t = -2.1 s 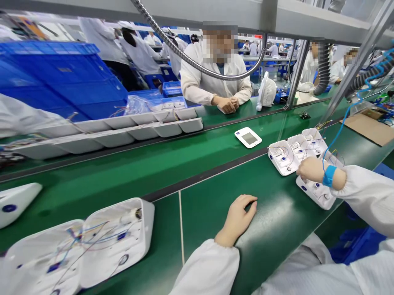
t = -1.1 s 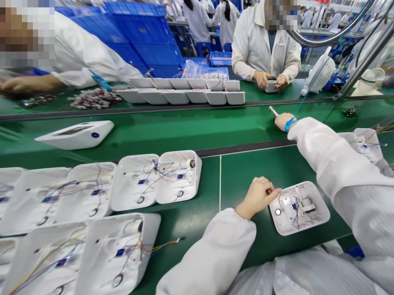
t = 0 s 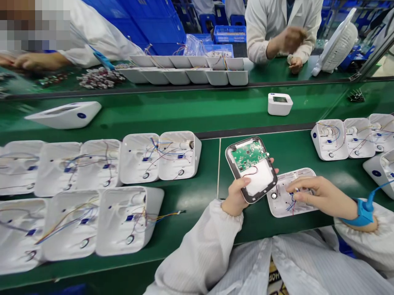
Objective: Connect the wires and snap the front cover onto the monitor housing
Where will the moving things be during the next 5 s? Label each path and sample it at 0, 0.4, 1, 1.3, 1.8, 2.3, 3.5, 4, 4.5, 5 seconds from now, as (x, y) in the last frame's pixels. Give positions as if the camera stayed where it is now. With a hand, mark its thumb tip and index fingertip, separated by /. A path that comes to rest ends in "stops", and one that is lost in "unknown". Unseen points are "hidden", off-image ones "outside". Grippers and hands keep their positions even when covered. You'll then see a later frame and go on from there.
white front cover with display and circuit board: (251, 169) (266, 181) (268, 182) (267, 183) (271, 184) (270, 182) (296, 251) (295, 236) (288, 232) (291, 231)
left hand: (251, 176)/(265, 157) (266, 196)/(282, 175) (269, 202)/(281, 182) (269, 201)/(280, 180) (265, 201)/(280, 186) (253, 184)/(280, 183) outside/(311, 243) (271, 275)/(309, 232) (272, 279)/(312, 228) (271, 277)/(313, 229)
right hand: (293, 193)/(285, 194) (282, 196)/(282, 195) (280, 182)/(281, 187) (279, 181)/(282, 187) (279, 183)/(281, 157) (273, 188)/(274, 181) (283, 184)/(281, 188) (279, 190)/(277, 193) (277, 192)/(279, 192) (281, 185)/(280, 188)

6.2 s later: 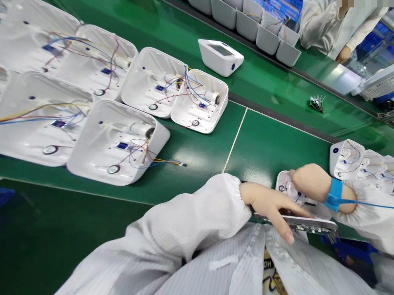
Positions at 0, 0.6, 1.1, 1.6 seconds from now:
white front cover with display and circuit board: (300, 223) (302, 217) (301, 182) (297, 178)
left hand: (291, 254)/(320, 228) (293, 247)/(316, 231) (298, 203)/(306, 187) (293, 201)/(297, 181)
right hand: (298, 179)/(297, 183) (316, 192)/(304, 192) (327, 183)/(319, 182) (295, 189)/(291, 193)

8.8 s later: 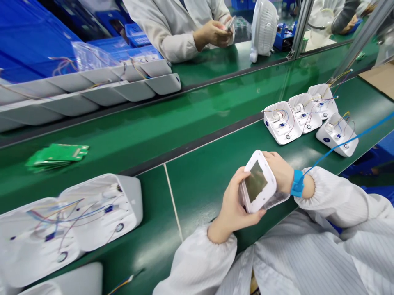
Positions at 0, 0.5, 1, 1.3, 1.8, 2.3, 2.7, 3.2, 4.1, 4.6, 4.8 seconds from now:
white monitor housing with wires: (275, 192) (268, 193) (262, 172) (247, 178) (246, 177) (249, 189) stops
white front cover with display and circuit board: (257, 182) (265, 187) (260, 168) (246, 175) (243, 177) (247, 173) (243, 173) (253, 183) (257, 187) (261, 183) (260, 184)
left hand: (265, 211)/(250, 173) (265, 214)/(266, 177) (271, 186)/(254, 153) (265, 187)/(237, 164) (231, 144)/(220, 136) (235, 145)/(223, 141) (250, 151)/(237, 135) (263, 195)/(258, 167) (269, 208)/(261, 168) (266, 203)/(261, 169) (267, 207)/(261, 169)
right hand: (255, 177)/(256, 175) (277, 154)/(272, 160) (275, 159)/(268, 162) (258, 175)/(252, 155) (254, 173)/(248, 154) (239, 150)/(246, 150) (247, 149)/(257, 147) (249, 202)/(235, 174) (250, 209)/(233, 180) (242, 193)/(231, 166) (237, 194)/(227, 165)

